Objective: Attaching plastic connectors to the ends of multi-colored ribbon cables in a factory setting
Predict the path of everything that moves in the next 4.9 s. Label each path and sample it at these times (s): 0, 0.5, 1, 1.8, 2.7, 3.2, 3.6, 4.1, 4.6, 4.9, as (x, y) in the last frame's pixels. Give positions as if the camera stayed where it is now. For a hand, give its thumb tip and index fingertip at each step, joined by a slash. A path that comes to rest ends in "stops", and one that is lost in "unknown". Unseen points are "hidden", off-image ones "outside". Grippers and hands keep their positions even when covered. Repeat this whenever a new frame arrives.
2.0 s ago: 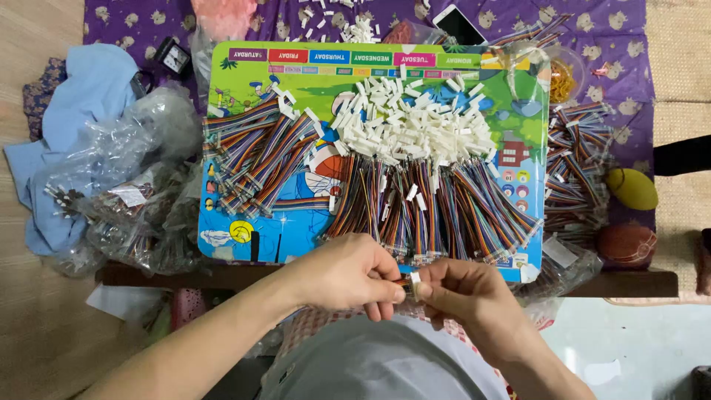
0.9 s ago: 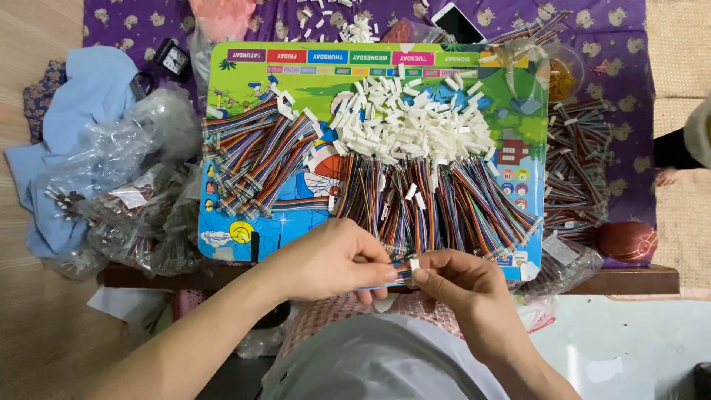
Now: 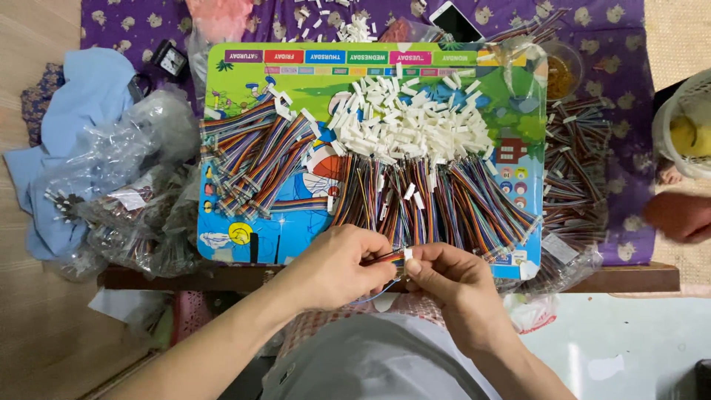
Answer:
multi-colored ribbon cable: (353, 278) (370, 280) (372, 283) (369, 282) (358, 252) (365, 266) (358, 238) (360, 238) (364, 245) (356, 258)
small white plastic connector: (409, 258) (425, 256) (426, 256) (424, 254) (432, 247) (432, 250) (436, 244) (436, 248) (441, 259) (423, 248)
left hand: (392, 267)/(374, 286) (402, 249)/(408, 246) (397, 252)/(397, 267) (396, 248)/(388, 268) (412, 256)/(400, 239) (411, 247)/(401, 253) (418, 261)/(406, 261) (408, 257)/(401, 263) (422, 270)/(411, 276) (396, 251)/(394, 255)
right hand: (410, 265)/(407, 264) (427, 260)/(423, 255) (429, 264)/(425, 255) (427, 261)/(423, 253) (434, 253)/(432, 249) (434, 258)/(428, 252) (441, 248)/(436, 246) (438, 254)/(434, 250) (444, 264)/(441, 260) (438, 255)/(433, 253)

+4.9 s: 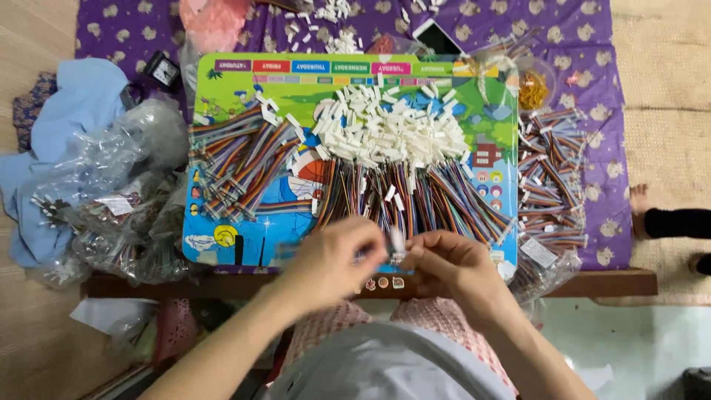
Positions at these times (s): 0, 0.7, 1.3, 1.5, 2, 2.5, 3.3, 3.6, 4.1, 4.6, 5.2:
multi-colored ribbon cable: (336, 253) (248, 172) stops
small white plastic connector: (398, 241) (249, 127) stops
handful of white plastic connectors: hidden (440, 114) (439, 147) (418, 173) hidden hidden hidden hidden hidden hidden hidden
multi-colored ribbon cable: hidden hidden hidden hidden hidden (484, 200) (434, 199) (424, 190) (384, 222) (386, 300) (370, 307)
left hand: (374, 245)/(371, 249) (295, 173)/(292, 164) (358, 185)/(356, 172) (406, 200)/(393, 170) (387, 209)/(388, 195) (414, 227)/(416, 222) (445, 242)/(434, 268) (435, 239)/(444, 239) (370, 158)/(387, 156) (441, 260)/(435, 278) (416, 267)/(413, 282)
right hand: (414, 249)/(410, 248) (416, 116)/(428, 113) (431, 116)/(428, 129) (416, 146)/(411, 149) (476, 162)/(462, 178) (505, 221)/(514, 222) (441, 253)/(457, 281) (421, 259)/(448, 290) (402, 285)/(427, 316) (447, 229)/(476, 279) (435, 238)/(459, 285)

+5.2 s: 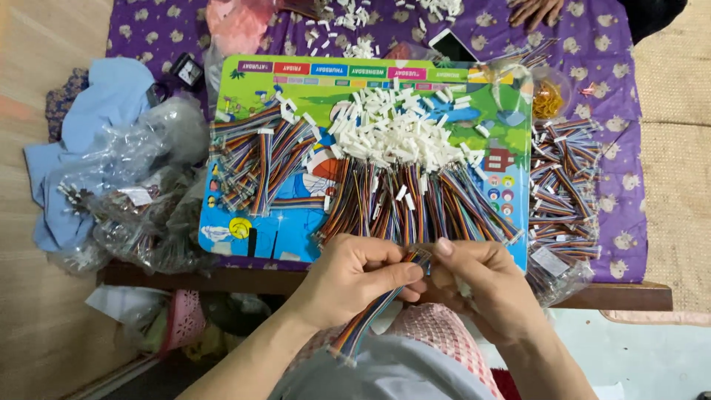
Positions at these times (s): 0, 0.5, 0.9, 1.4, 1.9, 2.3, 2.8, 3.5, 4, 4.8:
handful of white plastic connectors: hidden (457, 291) (457, 295) (453, 289) (447, 269) (432, 236) (432, 228) (438, 241) (446, 235) (457, 246)
multi-colored ribbon cable: (373, 308) (372, 309) (373, 305) (369, 294) (370, 280) (391, 297) (378, 250) (364, 247) (341, 255) (343, 253)
small white plastic connector: hidden hidden hidden hidden hidden hidden hidden (416, 211) (415, 233) (419, 241)
left hand: (420, 271)/(416, 286) (418, 272)/(421, 281) (418, 273)/(420, 282) (413, 262)/(420, 267) (408, 250)/(413, 264) (426, 270)/(431, 283) (405, 218)/(414, 229) (408, 222)/(410, 233) (400, 251)/(397, 260) (397, 255)/(396, 264)
right hand: (440, 244)/(462, 291) (431, 245)/(443, 290) (431, 244)/(440, 288) (424, 242)/(444, 280) (454, 228)/(413, 221) (433, 213)/(411, 229) (431, 188)/(418, 209) (426, 214)/(406, 209) (423, 247)/(415, 238) (426, 255)/(417, 243)

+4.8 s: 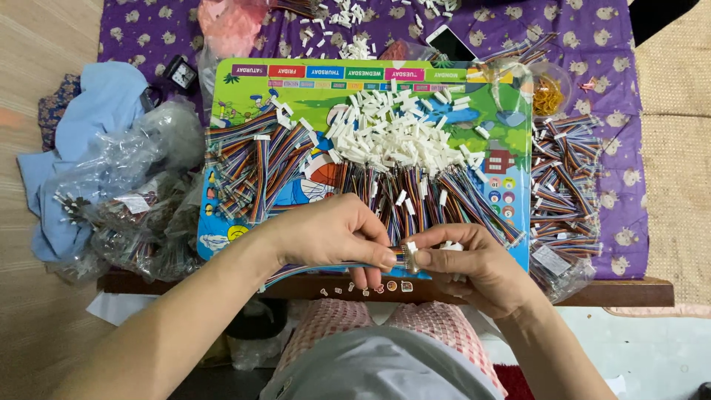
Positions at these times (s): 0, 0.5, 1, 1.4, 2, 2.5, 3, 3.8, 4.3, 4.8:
handful of white plastic connectors: (451, 251) (443, 250) (440, 257) (437, 262) (440, 257) hidden hidden hidden (474, 280) (474, 305)
multi-colored ribbon cable: (333, 267) (331, 269) (336, 269) (339, 266) (349, 261) (322, 234) (262, 177) stops
small white plastic connector: (411, 251) (406, 246) (408, 253) (405, 253) (411, 246) (381, 212) (272, 138) stops
multi-colored ribbon cable: hidden hidden hidden hidden hidden hidden (499, 210) (444, 201) (416, 207) (423, 225)
left hand: (390, 265)/(389, 273) (387, 264)/(387, 272) (390, 269)/(391, 276) (391, 266)/(387, 282) (393, 258)/(368, 270) (363, 225)/(367, 233) (360, 190)/(361, 175) (469, 244)/(466, 265) (455, 250)/(425, 278) (428, 200)/(440, 205)
right hand: (420, 261)/(410, 248) (410, 257)/(409, 251) (399, 264)/(399, 259) (402, 263)/(404, 265) (410, 254)/(409, 253) (412, 237)/(409, 245) (514, 238)/(524, 247) (466, 259)/(479, 282) (444, 273)/(471, 299) (443, 292)/(467, 315)

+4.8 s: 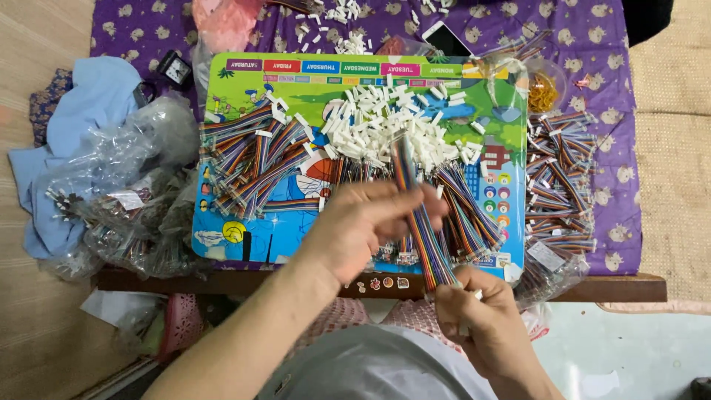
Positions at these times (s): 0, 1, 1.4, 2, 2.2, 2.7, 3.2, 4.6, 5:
handful of white plastic connectors: (471, 302) (482, 279) (474, 281) (472, 284) (462, 275) (449, 282) (441, 289) (444, 276) (456, 284)
multi-colored ribbon cable: (420, 222) (386, 306) (382, 310) (382, 302) (382, 282) (381, 297) (374, 285) (358, 272) (344, 276)
small white plastic connector: hidden hidden hidden hidden hidden (424, 251) (416, 240) (412, 242) (423, 256)
left hand: (424, 197)/(436, 202) (443, 267)/(435, 282) (442, 269)/(440, 280) (433, 268)/(439, 279) (422, 251)/(425, 265) (425, 278)/(427, 286) (421, 263)/(424, 273) (416, 262)/(414, 269) (409, 271)/(404, 282)
right hand: (440, 290)/(464, 313) (453, 241)/(462, 286) (446, 242)/(453, 284) (442, 244)/(455, 290) (456, 230)/(425, 223) (440, 242)/(429, 235) (421, 262)/(413, 245) (423, 261)/(410, 250) (435, 262)/(422, 257)

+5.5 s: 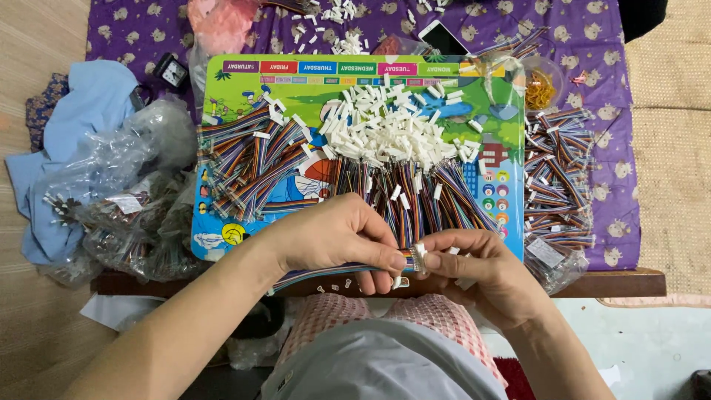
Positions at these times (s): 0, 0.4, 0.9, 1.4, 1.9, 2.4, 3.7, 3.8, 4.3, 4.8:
handful of white plastic connectors: (459, 272) (459, 271) (454, 259) (455, 263) (446, 272) (440, 274) (461, 272) (461, 272) (461, 269) (454, 266)
multi-colored ribbon cable: (337, 269) (335, 268) (337, 271) (338, 274) (337, 275) (335, 277) (360, 267) (360, 267) (358, 257) (357, 263)
small white plastic connector: (420, 252) (416, 255) (416, 254) (416, 259) (408, 264) (404, 266) (426, 248) (425, 248) (424, 246) (420, 251)
left hand: (407, 267)/(398, 279) (402, 269)/(390, 279) (402, 271)/(389, 281) (400, 275)/(387, 285) (395, 276)/(384, 287) (395, 277)/(381, 290) (407, 236)/(390, 257) (409, 242)/(395, 258) (406, 250)/(399, 258) (402, 245)/(395, 260)
right hand: (428, 262)/(416, 256) (424, 263)/(412, 257) (421, 263)/(411, 257) (419, 271)/(414, 266) (407, 273)/(402, 272) (400, 275)/(398, 274) (430, 255)/(426, 251) (430, 255)/(426, 253) (427, 256)/(425, 250) (421, 259)/(418, 254)

